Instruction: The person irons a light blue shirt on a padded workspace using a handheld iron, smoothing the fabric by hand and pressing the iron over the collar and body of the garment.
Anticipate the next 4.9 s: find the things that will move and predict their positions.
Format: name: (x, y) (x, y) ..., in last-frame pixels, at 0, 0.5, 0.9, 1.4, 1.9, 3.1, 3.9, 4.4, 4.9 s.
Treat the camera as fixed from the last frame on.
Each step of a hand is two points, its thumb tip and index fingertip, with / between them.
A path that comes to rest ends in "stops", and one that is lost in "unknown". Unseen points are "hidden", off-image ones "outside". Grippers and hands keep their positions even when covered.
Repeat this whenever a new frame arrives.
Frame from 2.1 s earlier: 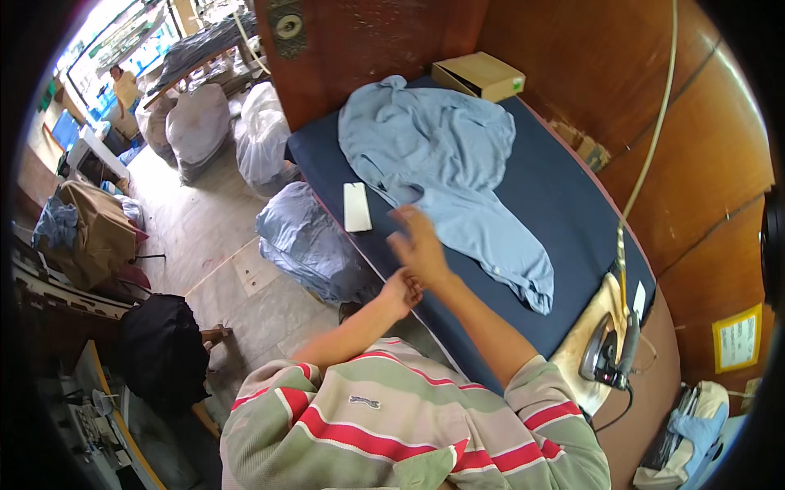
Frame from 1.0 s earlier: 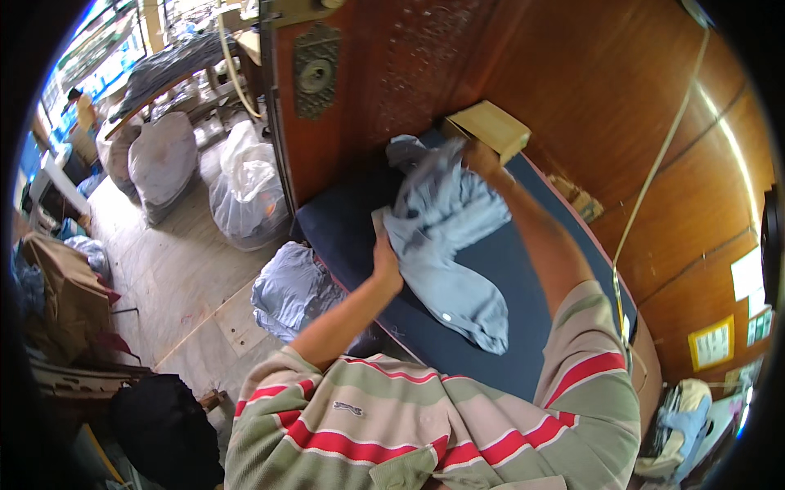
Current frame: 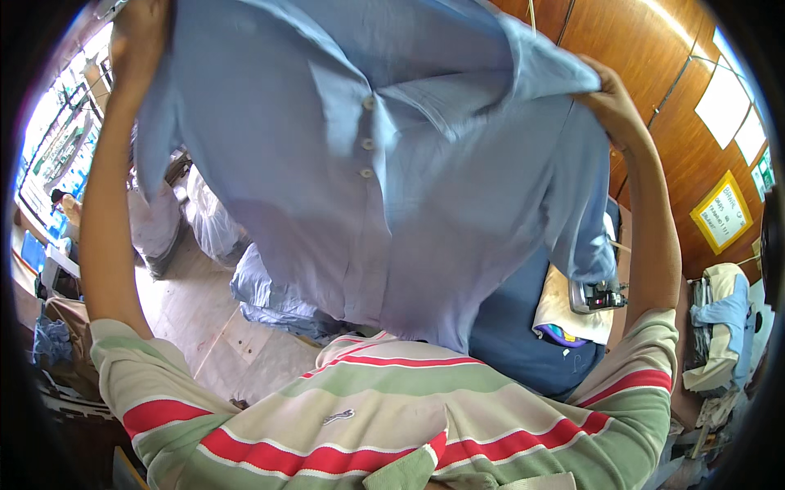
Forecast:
light blue shirt: (368, 171) (390, 177) (408, 175) (410, 184) (423, 189) (484, 104) (413, 220) (429, 204) (397, 193)
left hand: outside (268, 31)/(270, 21) (363, 163)/(361, 141) (353, 257)/(357, 249) (348, 151)/(349, 139) (290, 12)/(296, 11) (312, 269)/(306, 254) (354, 212)/(350, 206) (337, 184)/(344, 179)
right hand: (556, 78)/(551, 71) (552, 105)/(562, 105) (458, 224)/(468, 214) (518, 268)/(521, 264) (397, 285)/(403, 267) (620, 83)/(620, 75) (474, 297)/(475, 284) (379, 212)/(375, 206) (339, 123)/(349, 124)

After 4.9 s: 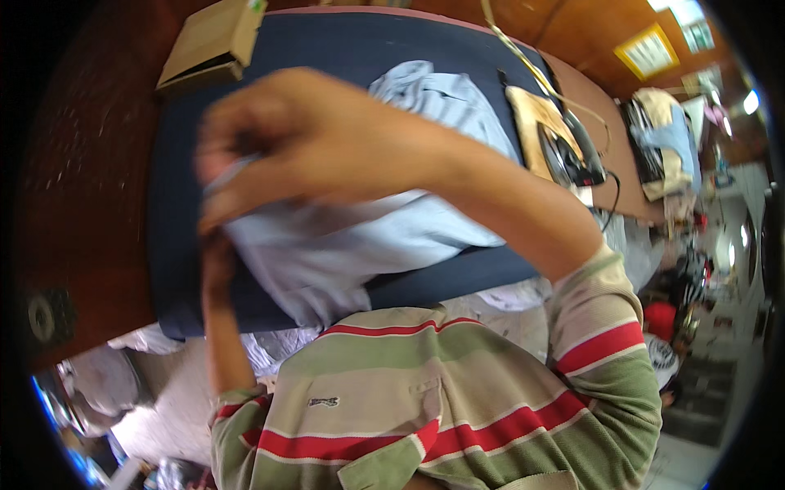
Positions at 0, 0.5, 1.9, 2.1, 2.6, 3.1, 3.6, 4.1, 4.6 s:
light blue shirt: (380, 227) (194, 243) (288, 200) (281, 201) (291, 213) (307, 213) (311, 210) (310, 209) (302, 221)
steam iron with grey handle: (570, 157) (570, 157) (477, 210) (451, 217) (435, 195) (432, 176) (432, 176) (440, 201) (541, 162)
left hand: (235, 229)/(236, 212) outside (387, 229)/(382, 210) (377, 227)/(375, 218) (377, 151)/(378, 138) (379, 135)/(376, 131) (378, 136)/(374, 130) (379, 137)/(374, 134) (378, 130)/(369, 132)
right hand: (232, 226)/(240, 197) (311, 177)/(317, 126) (474, 191)/(486, 164) (434, 202)/(450, 181) (413, 164)/(435, 163) (412, 142)/(429, 143) (411, 147)/(427, 147) (423, 173)/(438, 170) (532, 129)/(547, 116)

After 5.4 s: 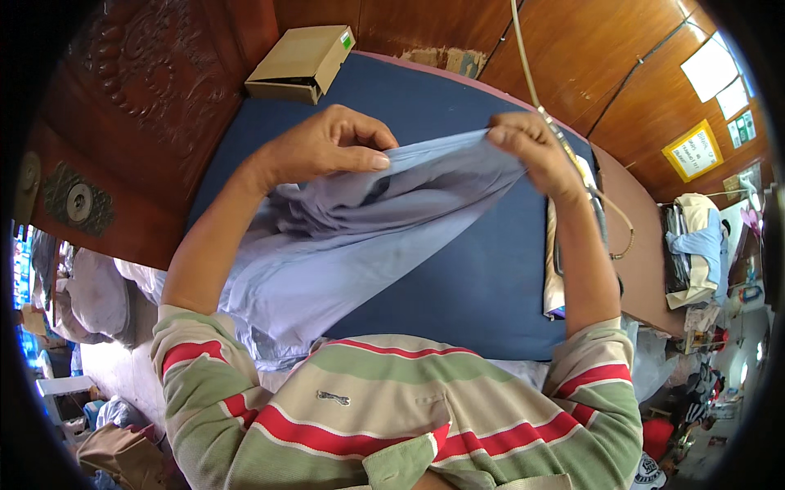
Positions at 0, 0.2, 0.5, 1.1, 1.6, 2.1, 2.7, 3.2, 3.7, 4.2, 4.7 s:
light blue shirt: (356, 233) (390, 228) (439, 217) (434, 240) (392, 243) (230, 177) (323, 234) (297, 218) (297, 232) (317, 238) (312, 242)
steam iron with grey handle: (564, 239) (564, 239) (564, 239) (564, 239) (564, 239) (564, 239) (564, 239) (581, 242) (477, 228) (405, 191) (399, 191)
left hand: (387, 167)/(393, 168) (390, 186)/(399, 179) (402, 171)/(409, 144) (342, 198)/(353, 178) (224, 157)/(230, 147) (309, 40)/(314, 41) (387, 151)/(391, 150) (390, 243)/(396, 231) (378, 183)/(380, 168) (363, 167)/(360, 166) (358, 165)/(358, 163)
right hand: (490, 133)/(508, 155) (557, 83)/(571, 111) (624, 52)/(631, 82) (493, 111)/(478, 92) (398, 160)/(379, 155) (315, 194)/(303, 190) (421, 257)/(421, 239) (589, 231)/(602, 231) (496, 235)/(503, 207) (407, 206)/(424, 197) (407, 193)/(430, 198)

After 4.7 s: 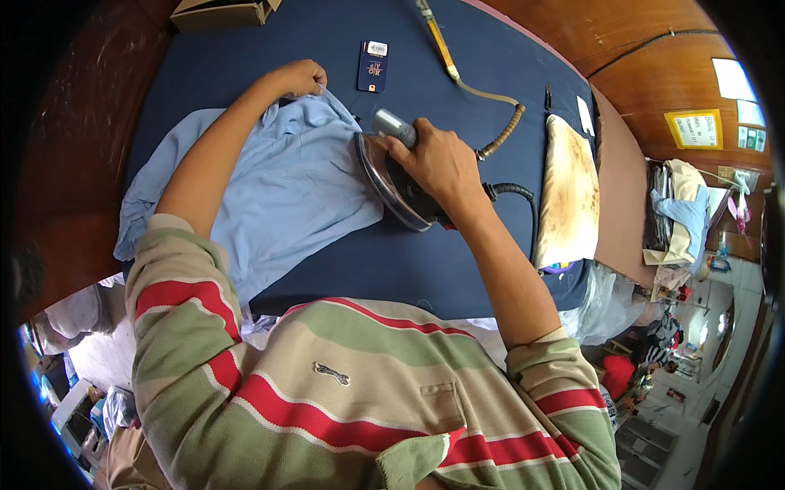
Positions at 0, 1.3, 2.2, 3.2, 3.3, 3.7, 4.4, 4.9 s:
light blue shirt: (270, 196) (259, 186) (239, 194) (344, 242) (412, 270) (322, 265) (339, 252) (337, 274)
steam iron with grey handle: (405, 175) (406, 168) (570, 197) (589, 204) stops
left hand: (321, 95)/(321, 91) (347, 101)/(338, 88) (332, 99)/(332, 89) (284, 114)/(317, 127) (220, 139)/(286, 149) (192, 206)/(193, 191) (283, 318)/(279, 312) (117, 303)/(118, 288)
right hand: (392, 139)/(421, 142) (390, 127)/(412, 127) (583, 170)/(593, 172) (616, 107)/(590, 99) (703, 119)/(674, 95) (421, 345)/(425, 333) (484, 276)/(485, 266) (396, 403)/(392, 383)

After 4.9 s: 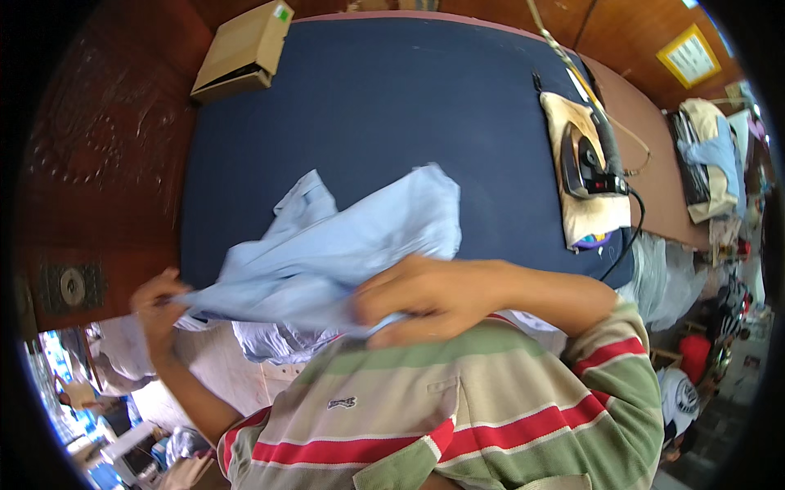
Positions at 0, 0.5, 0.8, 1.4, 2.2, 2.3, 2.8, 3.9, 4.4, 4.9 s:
light blue shirt: (337, 257) (261, 213) (316, 225) (311, 226) (317, 235) stops
steam iron with grey handle: (591, 159) (591, 159) (591, 159) (579, 159) (390, 153) (384, 148) (372, 137) (377, 155) (401, 174) (356, 132)
left hand: (172, 306)/(173, 296) (271, 87)/(275, 77) (351, 138)/(354, 129) (349, 122)/(347, 111) (346, 123)/(336, 118) (348, 124)/(339, 120) (345, 118)/(337, 121) (350, 121)/(342, 118) (349, 121)/(341, 118) (329, 102)/(337, 106)
right hand: (381, 352)/(379, 336) (361, 216)/(361, 197) (438, 212)/(437, 199) (580, 136)/(587, 126) (382, 143)/(403, 136) (379, 141)/(400, 133) (367, 128)/(389, 119) (378, 150)/(398, 140) (401, 174)/(420, 160) (361, 114)/(386, 110)

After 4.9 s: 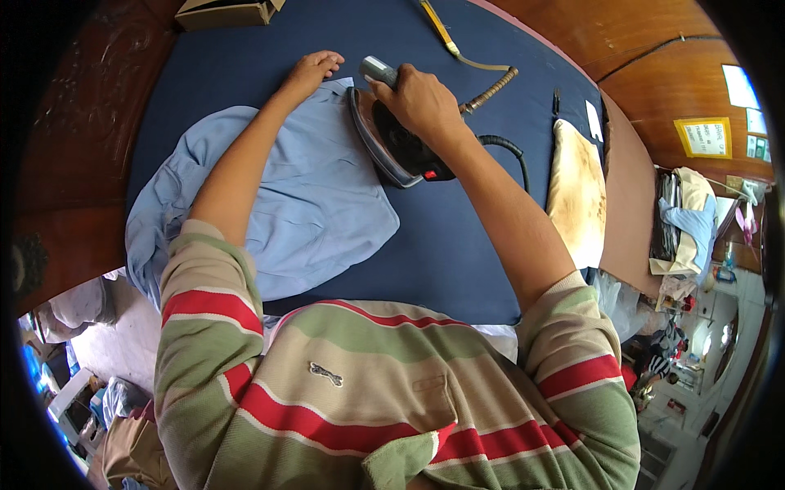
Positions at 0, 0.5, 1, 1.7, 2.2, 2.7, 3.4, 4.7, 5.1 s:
light blue shirt: (288, 202) (288, 200) (256, 193) (219, 267) (147, 179) outside (514, 88) (335, 200) (325, 178)
steam iron with grey handle: (395, 132) (407, 179) (541, 193) (653, 391) stops
left hand: (335, 57)/(342, 63) (337, 63)/(342, 60) (364, 171)/(374, 167) (202, 231)/(193, 188) (93, 211)/(86, 159) (307, 131)/(295, 76) (404, 160)/(395, 120) (174, 203)/(177, 193) (300, 223)/(289, 205)
right hand: (375, 86)/(402, 88) (382, 139)/(403, 130) (546, 154)/(560, 147) (321, 102)/(285, 74) unknown

